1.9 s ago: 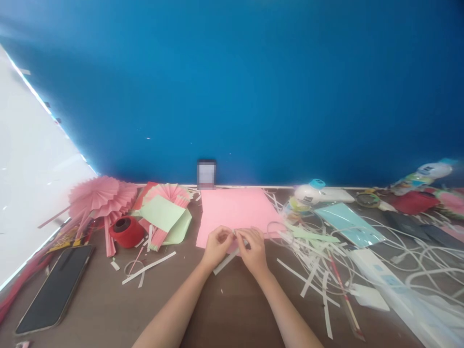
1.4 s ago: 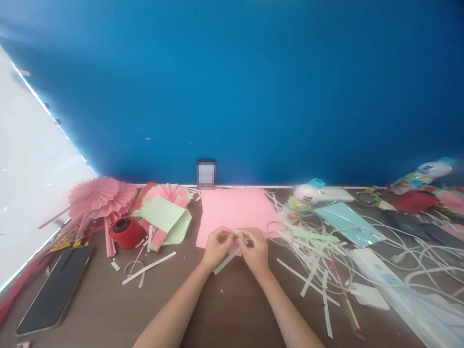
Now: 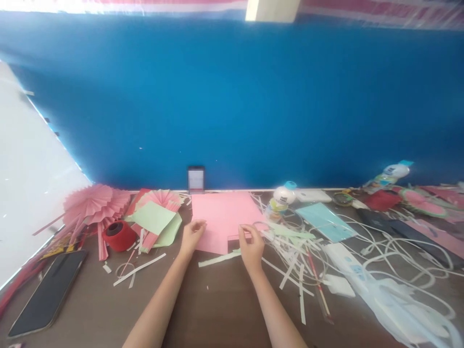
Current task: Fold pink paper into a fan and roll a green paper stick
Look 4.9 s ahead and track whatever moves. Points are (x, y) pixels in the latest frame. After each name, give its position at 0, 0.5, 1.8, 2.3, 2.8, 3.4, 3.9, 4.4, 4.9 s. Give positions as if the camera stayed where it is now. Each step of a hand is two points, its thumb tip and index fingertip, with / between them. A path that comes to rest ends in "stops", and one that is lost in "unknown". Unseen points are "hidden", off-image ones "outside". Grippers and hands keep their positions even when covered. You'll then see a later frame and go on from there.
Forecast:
narrow pink paper sheet: (211, 232) (211, 232) (208, 229) (221, 254) (218, 252) stops
light green paper strip: (244, 230) (262, 228) (267, 227) (229, 227) (209, 215) (208, 215) (208, 216) (211, 215) (212, 215)
left hand: (206, 224)/(207, 221) (200, 211)/(194, 208) (203, 208)/(195, 205) (207, 220)/(209, 218) (205, 216)/(212, 213) (204, 217)/(212, 214) (204, 215)/(207, 225) (200, 214)/(200, 225) (201, 214)/(202, 224)
right hand: (240, 229)/(239, 227) (265, 223)/(266, 225) (268, 223)/(267, 224) (228, 227)/(229, 228) (206, 214)/(208, 217) (205, 214)/(208, 217) (205, 216)/(207, 219) (218, 216)/(219, 219) (219, 215)/(218, 216)

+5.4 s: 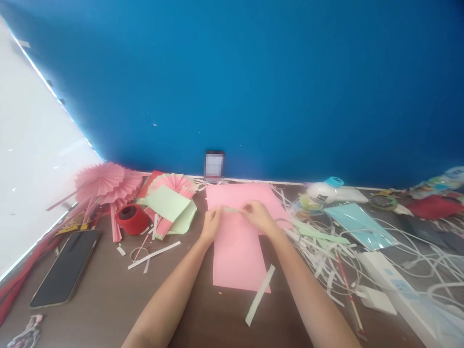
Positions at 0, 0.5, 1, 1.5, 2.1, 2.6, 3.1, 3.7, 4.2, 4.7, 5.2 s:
light green paper strip: (233, 209) (238, 210) (241, 212) (241, 211) (240, 211) (238, 208) (236, 206) (234, 214) (238, 217) stops
light green paper strip: (260, 295) (260, 295) (260, 295) (260, 295) (260, 295) (260, 295) (260, 295) (257, 300) (252, 295) (249, 283) (260, 239)
left hand: (222, 207)/(229, 211) (223, 207)/(227, 207) (223, 207)/(227, 208) (223, 207)/(227, 208) (224, 207)/(227, 207) (222, 205)/(225, 206) (216, 202)/(221, 199) (205, 204)/(206, 194) (218, 216)/(224, 209) (216, 216)/(219, 204) (229, 219)/(234, 218)
right hand: (241, 210)/(241, 214) (248, 212)/(247, 209) (255, 212)/(257, 215) (255, 211)/(255, 214) (249, 211)/(253, 199) (250, 211)/(252, 216) (269, 200)/(263, 199) (271, 275)/(269, 271) (272, 276)/(272, 277) (274, 275)/(276, 278) (278, 252)/(280, 257)

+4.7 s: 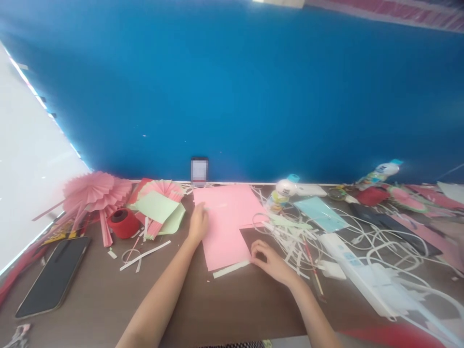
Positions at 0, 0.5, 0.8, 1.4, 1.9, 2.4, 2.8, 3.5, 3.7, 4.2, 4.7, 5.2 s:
light green paper strip: (232, 268) (239, 229) (224, 213) (237, 209) (243, 213) (236, 213) (235, 213) (235, 212) (235, 212) (231, 221) (225, 215) (212, 212)
white tape backing strip: hidden hidden hidden hidden hidden hidden hidden hidden hidden (237, 221) (285, 260) hidden
left hand: (203, 214)/(205, 204) (214, 215)/(218, 214) (219, 215)/(220, 212) (225, 221)/(228, 221) (226, 224)/(229, 224) (225, 226)/(230, 225) (225, 227)/(231, 227) (225, 228)/(232, 228) (225, 228)/(231, 228) (226, 226)/(228, 228) (216, 218)/(215, 221) (208, 214)/(206, 216)
right hand: (253, 258)/(254, 261) (254, 238)/(256, 242) (235, 222)/(236, 223) (230, 223)/(229, 224) (231, 221)/(231, 224) (233, 227)/(226, 223) (233, 228)/(228, 226) (233, 228)/(228, 227) (232, 228)/(228, 226) (239, 223)/(236, 222) (302, 226)/(300, 225) (233, 248)/(233, 245)

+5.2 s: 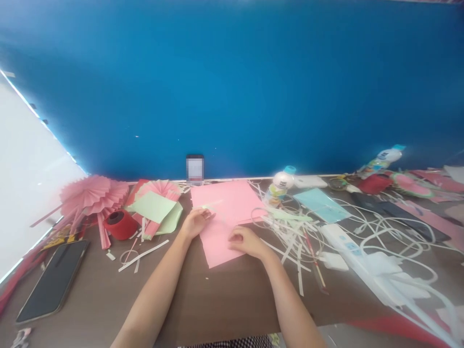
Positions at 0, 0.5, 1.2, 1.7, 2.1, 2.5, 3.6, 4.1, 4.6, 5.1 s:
narrow pink paper sheet: (220, 236) (220, 236) (220, 234) (212, 248) (209, 252) (214, 256) (223, 236) stops
light green paper strip: (210, 204) (210, 204) (212, 203) (188, 224) (190, 256) (192, 290) (226, 264) stops
light green paper strip: (206, 209) (206, 210) (259, 240) (263, 239) (265, 244) (258, 237) (208, 202) (207, 202) (212, 204) (211, 204)
left hand: (204, 211)/(201, 213) (202, 211)/(201, 213) (231, 230)/(236, 229) (247, 245)/(241, 243) (228, 226)/(229, 223) (217, 213)/(216, 215) (204, 204)/(209, 202) (203, 203)/(208, 206) stops
right hand: (231, 244)/(231, 242) (255, 222)/(250, 216) (260, 215)/(261, 214) (276, 212)/(276, 218) (266, 213)/(268, 216) (242, 214)/(243, 216) (205, 202)/(206, 204) (203, 202)/(207, 206) (212, 206)/(217, 210) (214, 204)/(215, 203)

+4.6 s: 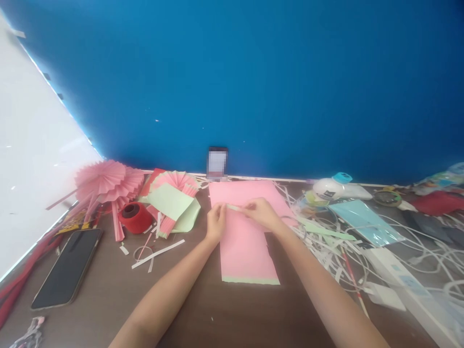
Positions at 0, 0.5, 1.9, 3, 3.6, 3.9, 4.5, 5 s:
narrow pink paper sheet: (246, 245) (246, 244) (247, 247) (256, 254) stops
light green paper strip: (251, 280) (250, 280) (252, 283) (274, 291) stops
light green paper strip: (236, 208) (236, 207) (245, 209) (249, 212) (250, 211) (247, 211) stops
left hand: (225, 205)/(229, 208) (226, 206)/(229, 208) (230, 208)/(233, 206) (239, 215)/(239, 208) (236, 214)/(236, 210) stops
right hand: (238, 210)/(242, 214) (238, 207)/(239, 205) (258, 209)/(258, 206) (258, 209)/(255, 212) (258, 211)/(254, 210) (256, 212)/(252, 212) (255, 208)/(253, 211) (255, 209)/(255, 210)

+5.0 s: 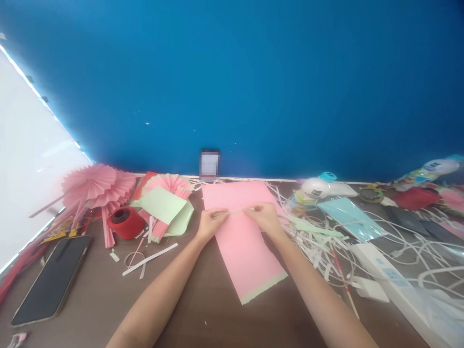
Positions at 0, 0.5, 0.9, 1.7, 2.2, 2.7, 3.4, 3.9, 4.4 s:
narrow pink paper sheet: (247, 253) (246, 257) (244, 261) (235, 260) (234, 258) (229, 256) (231, 257) (238, 257) (236, 257)
light green paper strip: (265, 288) (266, 295) (263, 299) (235, 302) (233, 297) (227, 295) (229, 297) (239, 298) (237, 296)
left hand: (228, 215)/(228, 211) (231, 217)/(230, 212) (232, 218)/(230, 215) (226, 213)/(228, 208) (223, 210)/(225, 207) (220, 208)/(224, 206) (221, 209)/(224, 208) (220, 209)/(222, 204) (240, 236)/(242, 219)
right hand: (247, 210)/(248, 210) (244, 210)/(247, 204) (241, 213)/(241, 206) (241, 216)/(240, 212) (247, 219)/(245, 221) (250, 219)/(248, 214) (251, 219)/(249, 213) (263, 218)/(258, 208) (250, 219)/(247, 206)

